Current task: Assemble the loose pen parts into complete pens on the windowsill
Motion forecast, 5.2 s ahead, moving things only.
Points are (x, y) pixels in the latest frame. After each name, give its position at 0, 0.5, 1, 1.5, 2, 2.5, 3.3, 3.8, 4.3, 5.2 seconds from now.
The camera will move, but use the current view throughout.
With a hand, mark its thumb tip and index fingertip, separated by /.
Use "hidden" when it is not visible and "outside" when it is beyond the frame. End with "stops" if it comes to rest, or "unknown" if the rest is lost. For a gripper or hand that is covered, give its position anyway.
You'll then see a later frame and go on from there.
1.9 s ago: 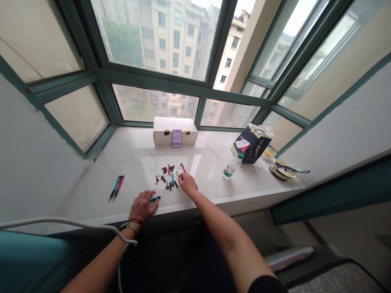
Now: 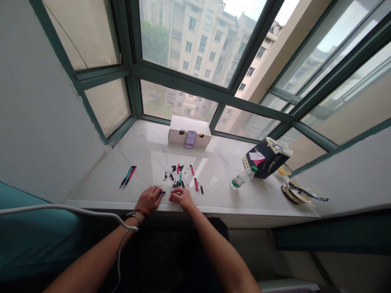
small pen tip: (172, 193) (166, 193) (166, 191) (166, 191) (165, 193) (165, 192) (163, 194) hidden hidden hidden
right hand: (172, 192)/(173, 192) (169, 191)/(171, 190) (167, 191)/(168, 190) (166, 190)/(167, 190) (166, 192)/(166, 191) (166, 193)/(165, 192) (164, 193)/(163, 194) (165, 190)/(163, 197) stops

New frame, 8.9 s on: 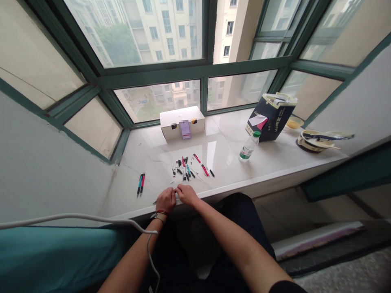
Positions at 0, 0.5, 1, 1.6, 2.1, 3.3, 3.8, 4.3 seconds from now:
teal pen with black grip: (173, 191) (173, 192) (168, 196) (169, 194) (166, 196) (126, 177) (132, 188) (137, 186)
left hand: (173, 192)/(174, 196) (173, 192)/(174, 196) (177, 192)/(174, 195) (175, 192)/(174, 193) (175, 190)/(173, 197) (134, 177)/(130, 176) (138, 179)/(132, 180) (135, 186)/(130, 188)
right hand: (176, 190)/(177, 194) (177, 190)/(177, 193) (188, 183)/(187, 180) (219, 173)/(218, 170) stops

